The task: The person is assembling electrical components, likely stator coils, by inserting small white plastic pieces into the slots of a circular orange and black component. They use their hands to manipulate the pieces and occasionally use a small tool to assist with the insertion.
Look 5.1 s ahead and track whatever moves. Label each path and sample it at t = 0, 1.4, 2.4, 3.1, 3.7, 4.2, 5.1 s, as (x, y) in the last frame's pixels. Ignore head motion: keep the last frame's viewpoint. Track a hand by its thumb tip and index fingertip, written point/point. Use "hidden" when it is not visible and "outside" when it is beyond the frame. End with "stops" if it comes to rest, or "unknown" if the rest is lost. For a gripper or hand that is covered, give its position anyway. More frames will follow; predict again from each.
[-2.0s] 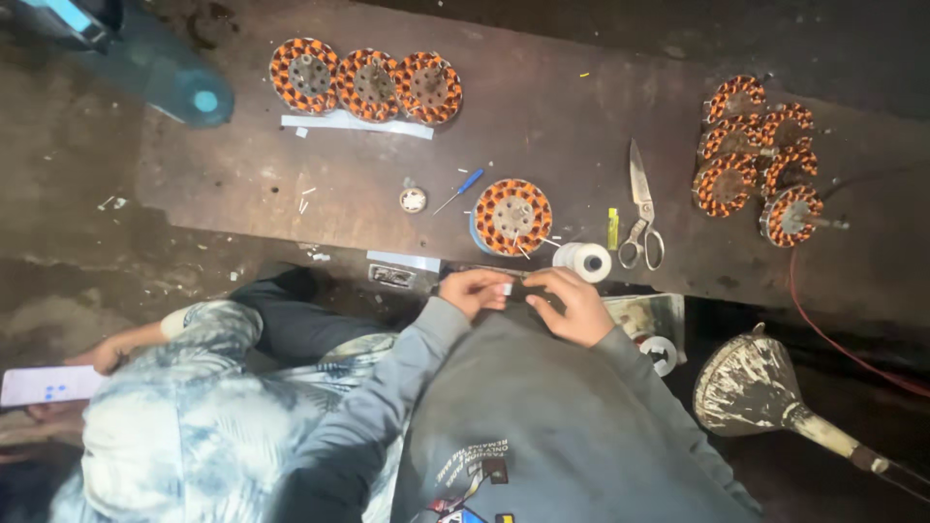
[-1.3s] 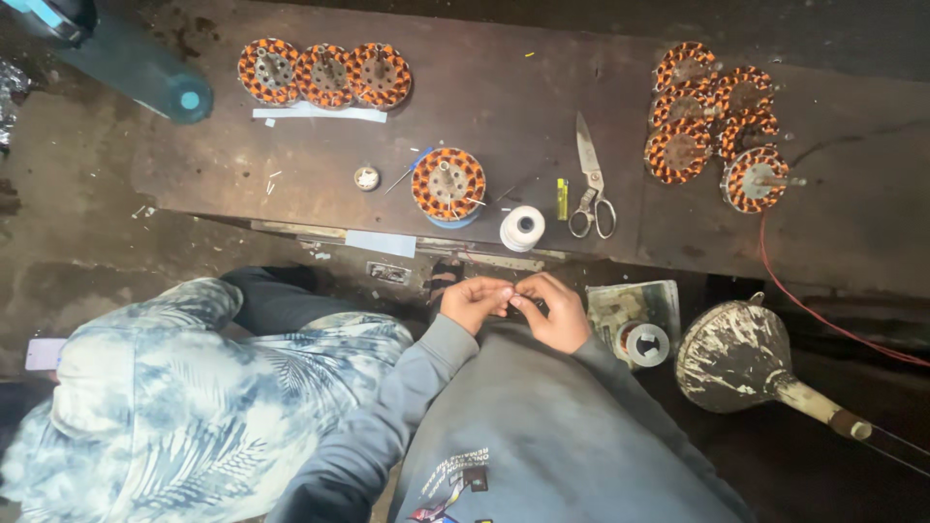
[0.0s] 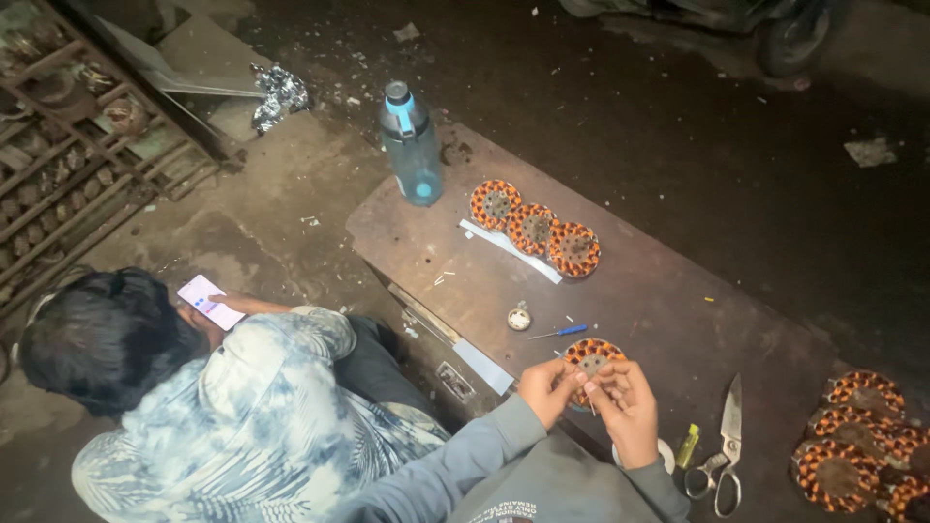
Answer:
round stator with orange copper coils: (593, 366) (593, 366) (593, 366) (574, 343) stops
left hand: (581, 376)/(580, 380) (572, 405)/(577, 405) (582, 410)/(583, 412) (550, 380)/(560, 361) (551, 372)/(557, 360) (548, 371)/(554, 358) (554, 388)/(556, 381)
right hand: (591, 387)/(602, 375) (598, 377)/(597, 366) (584, 382)/(576, 367) (571, 378)/(578, 363) (564, 379)/(580, 368) (564, 382)/(576, 371) (558, 387)/(569, 370)

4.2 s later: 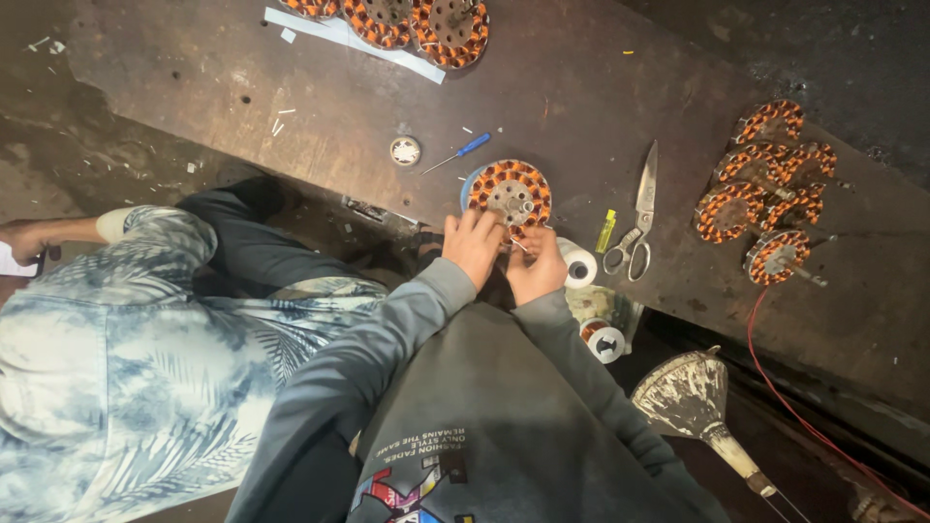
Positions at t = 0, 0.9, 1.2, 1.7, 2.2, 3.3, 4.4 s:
left hand: (500, 247)/(504, 230) (520, 275)/(517, 263) (508, 269)/(505, 258) (504, 268)/(506, 260) (502, 276)/(498, 262) (518, 272)/(515, 265) (517, 272)/(514, 264)

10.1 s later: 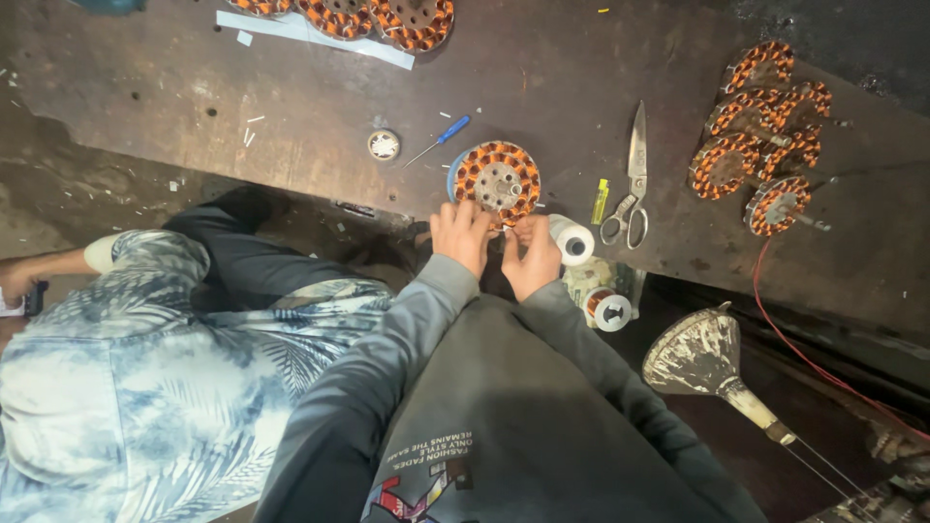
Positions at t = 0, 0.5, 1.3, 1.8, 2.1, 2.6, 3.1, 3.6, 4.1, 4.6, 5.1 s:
round stator with orange copper coils: (497, 183) (505, 181) (505, 181) (505, 181) (505, 181) (505, 181) (505, 181) (505, 181) (505, 181) (505, 181) (514, 175)
small white insulation piece: (506, 227) (513, 227) (514, 221) (514, 221) (516, 216) (522, 220) (535, 231) (541, 238) (539, 216) (523, 217) hidden
left hand: (492, 233)/(493, 219) (504, 234)/(503, 236) (524, 261)/(518, 267) (531, 278)/(527, 283) (532, 284)/(529, 286) (520, 283)/(507, 283) (525, 244)/(517, 237) (531, 243)/(531, 241) (518, 234)/(513, 232) (542, 252)/(543, 252) (535, 259)/(541, 255)
right hand: (510, 233)/(522, 225) (511, 234)/(525, 225) (531, 250)/(536, 236) (540, 257)/(543, 240) (528, 224)/(529, 211) (531, 230)/(533, 224) (549, 233)/(543, 221) (555, 245)/(547, 236) (542, 222)/(541, 213) (525, 218)/(530, 208) (522, 227)/(527, 224)

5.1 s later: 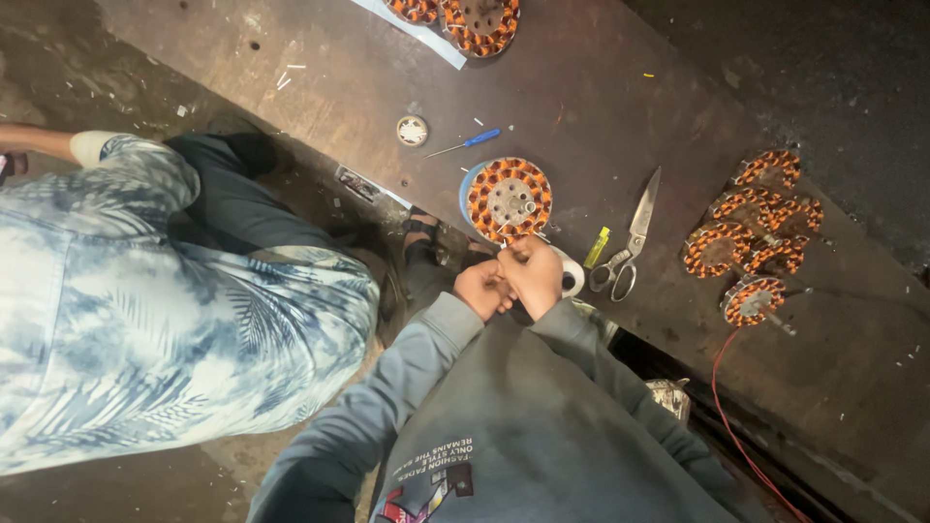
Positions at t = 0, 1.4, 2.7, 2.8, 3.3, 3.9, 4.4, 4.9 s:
left hand: (508, 285)/(515, 284) (481, 246)/(490, 232) (495, 251)/(499, 236) (498, 249)/(500, 237) (501, 247)/(504, 243) (465, 281)/(479, 256) (511, 283)/(503, 274) (511, 280)/(504, 275)

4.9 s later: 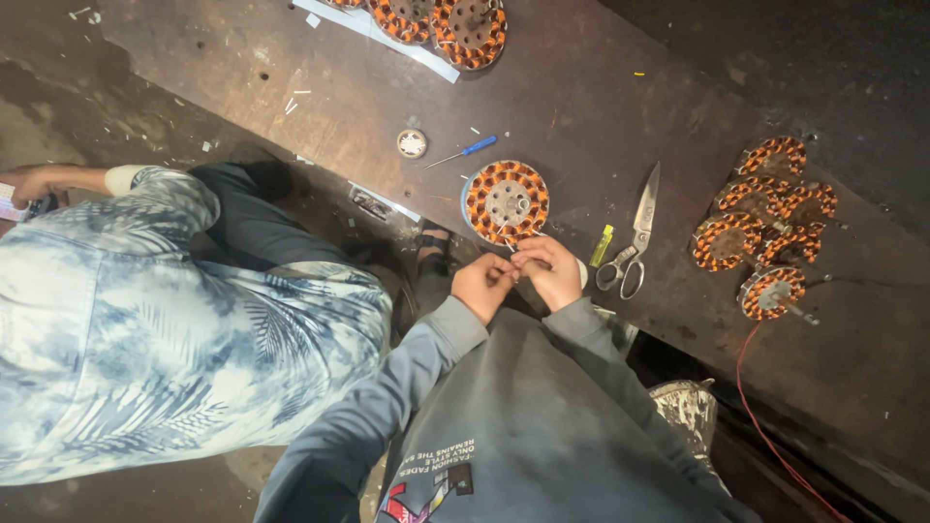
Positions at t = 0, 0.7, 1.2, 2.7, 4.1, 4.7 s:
left hand: (514, 277)/(508, 273) (511, 268)/(511, 257) (511, 265)/(511, 257) (492, 261)/(496, 253) stops
right hand: (522, 259)/(521, 247) (518, 257)/(508, 239) (515, 251)/(521, 242) (506, 247)/(509, 244) (504, 242)/(509, 242) (498, 253)/(507, 245)

